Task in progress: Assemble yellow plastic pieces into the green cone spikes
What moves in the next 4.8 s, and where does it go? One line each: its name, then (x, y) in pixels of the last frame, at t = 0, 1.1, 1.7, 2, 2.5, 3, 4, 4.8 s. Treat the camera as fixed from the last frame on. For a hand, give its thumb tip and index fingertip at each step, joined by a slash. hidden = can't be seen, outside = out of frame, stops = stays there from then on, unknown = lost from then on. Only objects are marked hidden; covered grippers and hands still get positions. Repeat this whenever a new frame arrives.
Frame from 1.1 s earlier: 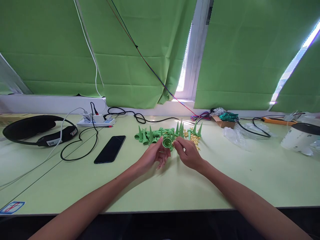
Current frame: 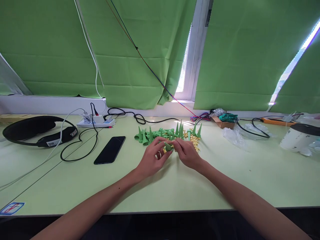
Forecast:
left hand: (172, 151)/(172, 150) (167, 141)/(167, 158) (173, 155)/(167, 150) (172, 152)/(165, 152) (171, 149)/(167, 147) (173, 152)/(165, 149) (168, 142)/(167, 151) (166, 139)/(166, 154)

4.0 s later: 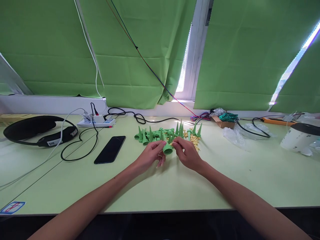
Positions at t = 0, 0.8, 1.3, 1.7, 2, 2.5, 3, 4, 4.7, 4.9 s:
green plastic cone spike: (167, 148) (167, 142) (170, 149) (168, 144) (166, 139) (166, 147) (168, 149) (168, 145) (169, 148) (170, 150)
left hand: (168, 142)/(166, 151) (165, 139)/(166, 154) (170, 148)/(166, 152) (171, 151)/(165, 145) (171, 147)/(166, 151) (167, 139)/(170, 152) (168, 143)/(165, 151) (167, 148)/(170, 145) (168, 143)/(168, 153) (172, 151)/(167, 151)

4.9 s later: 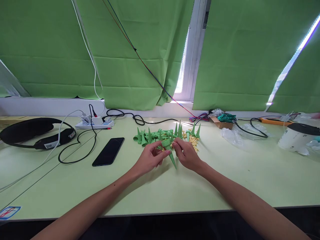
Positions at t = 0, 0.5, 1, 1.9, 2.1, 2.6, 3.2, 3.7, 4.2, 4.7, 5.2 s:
green plastic cone spike: (170, 151) (165, 143) (165, 148) (165, 142) (167, 143) (169, 151) (169, 150) (167, 151) (165, 155) (164, 155) (164, 158)
left hand: (171, 152)/(166, 153) (170, 150)/(165, 148) (165, 141)/(168, 156) (167, 146)/(163, 145) (164, 141)/(165, 153) (168, 147)/(165, 158) (169, 151)/(166, 149) (167, 144)/(167, 137) (168, 143)/(168, 141) (168, 144)/(170, 141) (168, 145)/(171, 142)
right hand: (174, 143)/(178, 151) (173, 143)/(175, 150) (172, 145)/(172, 151) (172, 142)/(176, 149) (174, 141)/(175, 148) (173, 143)/(174, 149) (173, 141)/(178, 151) (170, 142)/(176, 152) (168, 148)/(172, 154) (169, 147)/(173, 156) (168, 149)/(168, 148)

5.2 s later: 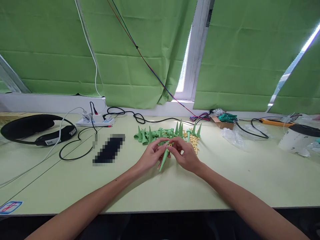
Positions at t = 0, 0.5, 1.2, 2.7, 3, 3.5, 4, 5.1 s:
small yellow plastic piece: (170, 145) (169, 149) (168, 148) (172, 158) (171, 155) stops
left hand: (169, 143)/(171, 141) (170, 145)/(171, 142) (170, 145)/(171, 143) (171, 157)/(168, 160) (170, 157)/(164, 159) (168, 156)/(165, 155) (169, 154)/(166, 150) (169, 151)/(169, 146)
right hand: (169, 148)/(168, 147) (170, 149)/(169, 151) (170, 149)/(170, 152) (188, 129)/(189, 135) (186, 131)/(187, 132) (181, 147)/(183, 147) (181, 150)/(184, 149) (172, 145)/(180, 152)

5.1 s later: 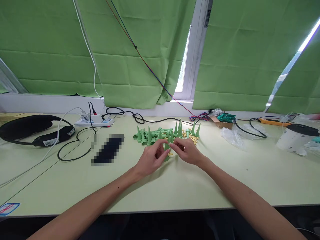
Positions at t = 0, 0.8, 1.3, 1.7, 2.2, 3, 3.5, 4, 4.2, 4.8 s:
green plastic cone spike: (166, 155) (166, 155) (166, 155) (166, 153) (164, 148) (160, 144) (162, 145) (162, 146) (163, 147) (164, 149)
small yellow plastic piece: (170, 155) (170, 155) (170, 155) (171, 156) (169, 150) (165, 144) (166, 145) (167, 146) (168, 147) (169, 148)
left hand: (168, 151)/(168, 145) (167, 149)/(168, 150) (168, 150)/(166, 142) (171, 157)/(168, 158) (169, 151)/(166, 154) (167, 146)/(163, 150) (167, 148)/(166, 149) (168, 149)/(167, 150) (168, 150)/(168, 150) (169, 151)/(170, 149)
right hand: (171, 145)/(179, 152) (172, 144)/(178, 151) (174, 139)/(176, 145) (174, 140)/(174, 145) (173, 141)/(172, 143) (172, 143)/(170, 144) (170, 145)/(169, 148) (170, 145)/(171, 150) (170, 144)/(174, 151) (171, 143)/(179, 153)

